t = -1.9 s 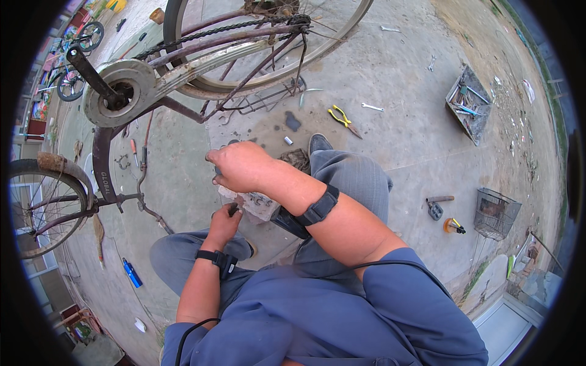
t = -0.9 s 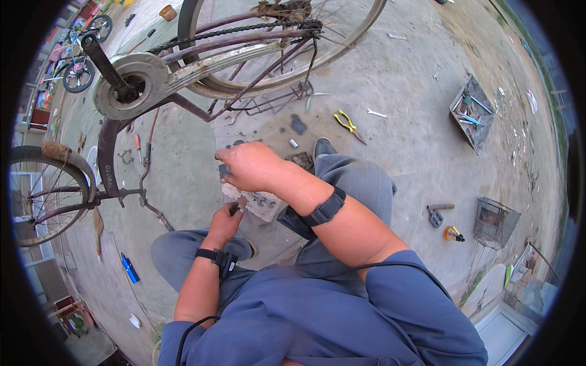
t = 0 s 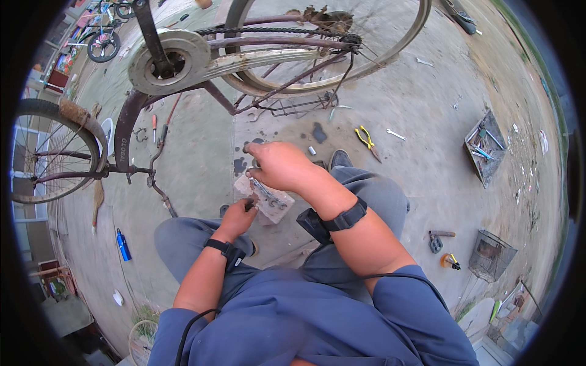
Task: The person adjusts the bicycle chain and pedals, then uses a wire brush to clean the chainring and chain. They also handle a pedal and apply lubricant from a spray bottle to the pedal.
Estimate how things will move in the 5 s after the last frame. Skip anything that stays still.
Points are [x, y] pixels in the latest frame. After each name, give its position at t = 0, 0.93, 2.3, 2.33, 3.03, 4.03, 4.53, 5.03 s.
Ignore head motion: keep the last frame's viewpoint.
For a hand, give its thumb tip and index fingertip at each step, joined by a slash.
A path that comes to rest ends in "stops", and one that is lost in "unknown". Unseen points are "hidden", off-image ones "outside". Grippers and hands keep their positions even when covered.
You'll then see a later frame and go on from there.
left hand: [256, 208]/[251, 200] [182, 180]/[181, 173] [181, 187]/[183, 179] [181, 187]/[183, 179] [183, 186]/[185, 178] [236, 185]/[233, 181] [250, 188]/[245, 182] [249, 188]/[242, 182]
right hand: [252, 174]/[253, 157] [261, 146]/[262, 122] outside outside [218, 1]/outside [382, 262]/[381, 262] [378, 270]/[376, 270] [399, 259]/[406, 258]

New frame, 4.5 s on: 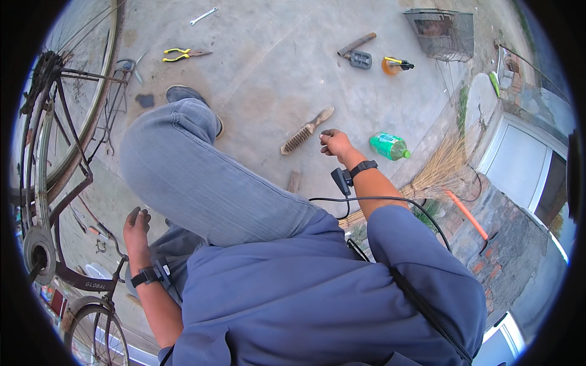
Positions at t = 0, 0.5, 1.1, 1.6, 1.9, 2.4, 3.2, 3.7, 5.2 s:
dark grey bicycle pedal: [361, 59] [361, 59] [356, 60] [344, 84] [334, 83] [228, 6] hidden hidden outside
left hand: [139, 212]/[139, 207] [137, 215]/[136, 211] [141, 205]/[139, 205] [151, 207]/[148, 207] [153, 206]/[150, 203] [161, 199]/[160, 191] [146, 233]/[150, 225] [72, 122]/[89, 117] outside
right hand: [320, 136]/[321, 135] [334, 105]/[342, 97] [358, 69]/[363, 58] [349, 91]/[357, 81] [337, 86]/[344, 79] outside unknown

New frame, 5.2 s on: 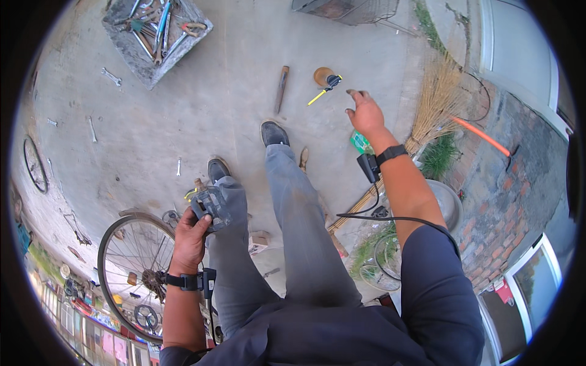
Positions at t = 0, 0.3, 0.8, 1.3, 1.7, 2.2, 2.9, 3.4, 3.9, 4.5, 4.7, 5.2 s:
dark grey bicycle pedal: [210, 207] [215, 192] [214, 192] [172, 291] [191, 343] [242, 359] [248, 335] [260, 317] stops
oil spray bottle with yellow nozzle: [327, 79] [326, 79] [307, 98] [184, 337] outside outside [236, 362] [228, 346] stops
left hand: [208, 217]/[207, 203] [214, 200]/[212, 187] [214, 200]/[211, 187] [167, 301]/[162, 276] [193, 349]/[185, 335] [244, 364]/[236, 354] [250, 339]/[246, 332] [261, 321]/[259, 314] stops
right hand: [348, 112]/[349, 92] [340, 92]/[332, 80] [317, 97]/[316, 88] [194, 329]/[178, 310] outside outside [240, 362]/[229, 361] [231, 347]/[221, 349] stops

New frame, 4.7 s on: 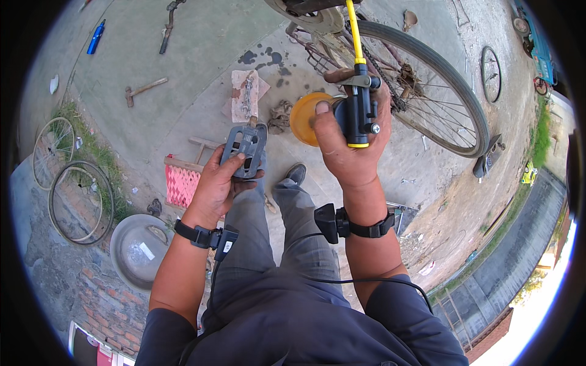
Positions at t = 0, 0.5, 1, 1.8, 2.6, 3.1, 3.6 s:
dark grey bicycle pedal: [244, 150] [243, 148] [248, 135] [265, 178] [270, 194] hidden hidden
oil spray bottle with yellow nozzle: [332, 118] [333, 118] [366, 163] [389, 246] [391, 258] [393, 258] [398, 259]
left hand: [242, 154]/[243, 146] [242, 152]/[242, 144] [247, 146]/[242, 124] [259, 199]/[253, 158] [264, 215]/[260, 175] unknown
right hand: [319, 107]/[350, 71] [322, 110]/[352, 69] [352, 164]/[375, 117] [376, 257]/[381, 218] [379, 268]/[386, 233] [381, 268]/[388, 234] [385, 267]/[392, 236]

